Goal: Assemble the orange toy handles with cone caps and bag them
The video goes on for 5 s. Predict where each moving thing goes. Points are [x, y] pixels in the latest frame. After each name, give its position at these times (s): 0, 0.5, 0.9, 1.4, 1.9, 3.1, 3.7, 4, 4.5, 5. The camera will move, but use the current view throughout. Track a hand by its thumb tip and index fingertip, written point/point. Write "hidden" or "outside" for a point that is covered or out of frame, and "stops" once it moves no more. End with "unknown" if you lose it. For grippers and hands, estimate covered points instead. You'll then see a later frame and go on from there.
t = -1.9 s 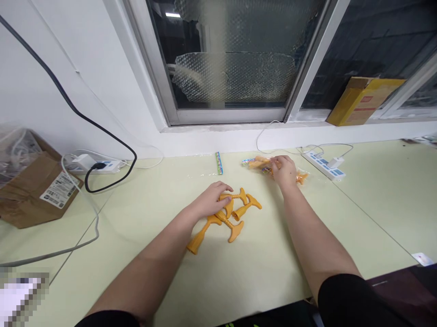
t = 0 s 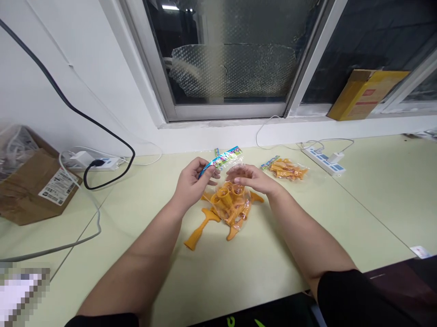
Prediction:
clear plastic bag with colorful header: [229, 189] [227, 172] [234, 164] [230, 168] [220, 179] [220, 167] [219, 162] [215, 161] [215, 168] [223, 183]
left hand: [216, 168]/[211, 171] [214, 177]/[218, 162] [222, 178]/[225, 176] [213, 171]/[215, 173] [197, 173]/[199, 173] [197, 165]/[193, 162] [196, 178]/[193, 160] [196, 172]/[192, 160] [175, 151]/[187, 159] [199, 172]/[187, 161]
right hand: [235, 181]/[229, 174] [240, 161]/[241, 165] [253, 148]/[253, 153] [249, 151]/[248, 159] [248, 157]/[251, 160] [246, 161]/[253, 150] [245, 169]/[243, 160] [236, 180]/[233, 168] [248, 160]/[246, 160] [249, 156]/[252, 150]

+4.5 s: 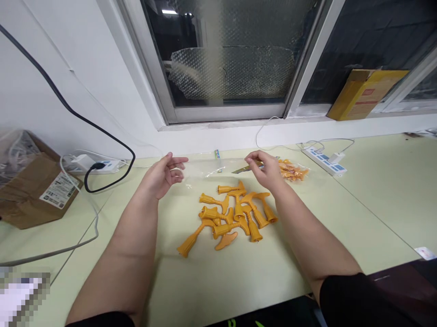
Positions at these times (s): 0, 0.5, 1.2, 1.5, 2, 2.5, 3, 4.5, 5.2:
clear plastic bag with colorful header: [215, 170] [223, 186] [207, 168] [205, 168] [197, 163] stops
clear plastic bag with colorful header: [291, 170] [291, 170] [291, 170] [291, 170] [291, 170] [280, 166] [265, 167] [236, 205] [234, 202]
left hand: [176, 153]/[187, 160] [199, 174]/[187, 163] [184, 172]/[176, 167] [187, 176]/[183, 172] [179, 176]/[170, 165] [190, 181]/[192, 174] [191, 182]/[191, 171] [222, 203]/[222, 204] [218, 201]/[219, 193]
right hand: [248, 161]/[246, 161] [249, 157]/[252, 152] [237, 178]/[234, 168] [236, 182]/[232, 164] [244, 176]/[240, 164] [277, 174]/[287, 165] [264, 176]/[265, 170] [246, 216]/[228, 194] [237, 186]/[228, 191]

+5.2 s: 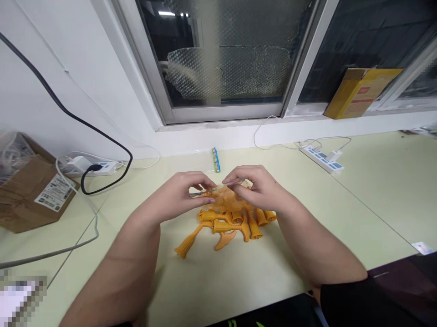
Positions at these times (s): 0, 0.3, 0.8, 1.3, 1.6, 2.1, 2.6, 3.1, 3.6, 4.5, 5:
clear plastic bag with colorful header: [224, 196] [222, 200] [223, 196] [220, 187] [209, 170] [225, 153] [219, 160] [207, 135] [196, 158] [196, 163] [196, 163]
left hand: [216, 201]/[217, 192] [214, 199]/[212, 201] [207, 191]/[208, 187] [200, 170]/[195, 168] [180, 157]/[164, 146] [206, 170]/[202, 159] [197, 170]/[196, 154] [181, 164]/[183, 159] [182, 174]/[189, 175] [188, 177]/[188, 169] [196, 191]/[198, 185]
right hand: [234, 185]/[225, 190] [227, 199]/[222, 196] [228, 182]/[222, 185] [228, 194]/[225, 186] [234, 175]/[232, 175] [245, 151]/[244, 149] [248, 149]/[244, 158] [262, 142]/[251, 138] [249, 154]/[248, 147] [250, 169]/[246, 161] [257, 197]/[256, 188]

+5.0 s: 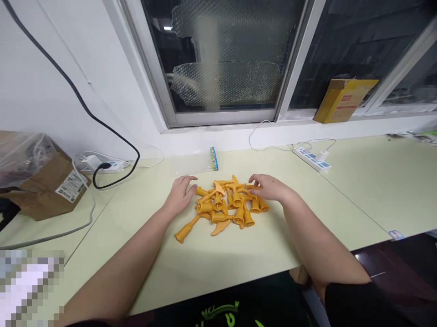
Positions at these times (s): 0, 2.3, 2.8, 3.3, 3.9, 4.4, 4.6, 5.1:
orange T-handle with metal screw: hidden [263, 190] [252, 190] [216, 192] [209, 198] [207, 194] [204, 195] [198, 191]
orange cone cap: hidden [279, 190] [268, 191] [233, 188] [227, 195] [225, 196] [222, 197] [214, 201]
right hand: [250, 190]/[249, 184] [277, 191]/[281, 187] [268, 191]/[271, 187] [233, 188]/[236, 181] [233, 204]/[235, 205] [231, 203]/[235, 204] [230, 205]/[232, 208] [218, 216]/[223, 210]

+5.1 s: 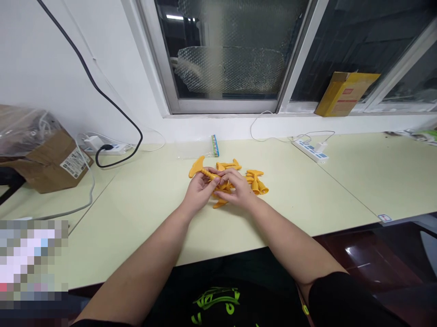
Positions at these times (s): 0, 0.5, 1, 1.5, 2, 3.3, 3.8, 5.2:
orange T-handle with metal screw: [199, 167] [227, 179] [229, 180] [221, 182] [228, 173] [208, 172] [161, 171] [143, 179]
orange cone cap: [214, 177] [209, 183] [206, 181] [201, 190] [205, 175] [222, 179] [271, 160] [285, 168]
left hand: [220, 178]/[216, 173] [216, 186]/[217, 172] [216, 185]/[212, 179] [211, 179]/[209, 196] [209, 177]/[206, 177] [219, 180]/[218, 178] [173, 177]/[162, 169] [192, 173]/[198, 169]
right hand: [217, 192]/[222, 186] [235, 180]/[225, 173] [228, 178]/[225, 176] [231, 185]/[223, 183] [234, 176]/[232, 172] [222, 184]/[223, 177] [271, 159]/[272, 155] [247, 167]/[246, 164]

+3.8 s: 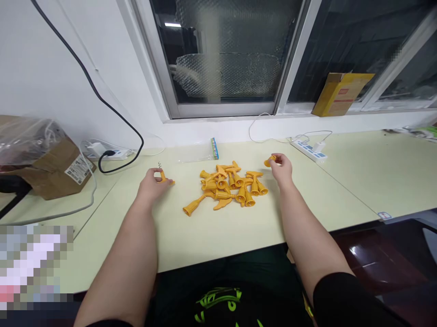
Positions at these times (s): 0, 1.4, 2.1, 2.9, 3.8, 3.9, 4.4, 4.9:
orange T-handle with metal screw: [163, 175] [145, 183] stops
orange cone cap: [270, 161] [282, 169] stops
orange T-handle with metal screw: hidden [236, 167] [211, 187] [190, 172] [164, 180] [164, 180] [158, 180] [158, 180]
orange cone cap: hidden [250, 166] [231, 180] [240, 167] [270, 169] stops
left hand: [174, 181]/[163, 173] [192, 176]/[198, 172] [208, 187]/[214, 184] [187, 169]/[185, 165] [168, 180]/[164, 181] [168, 181]/[163, 182] [162, 175]/[155, 182] [177, 172]/[179, 168]
right hand: [270, 161]/[271, 156] [246, 169]/[245, 165] [232, 172]/[232, 176] [241, 173]/[246, 177] [270, 168]/[270, 163] [272, 167]/[271, 162] [251, 176]/[251, 171] [256, 161]/[256, 159]

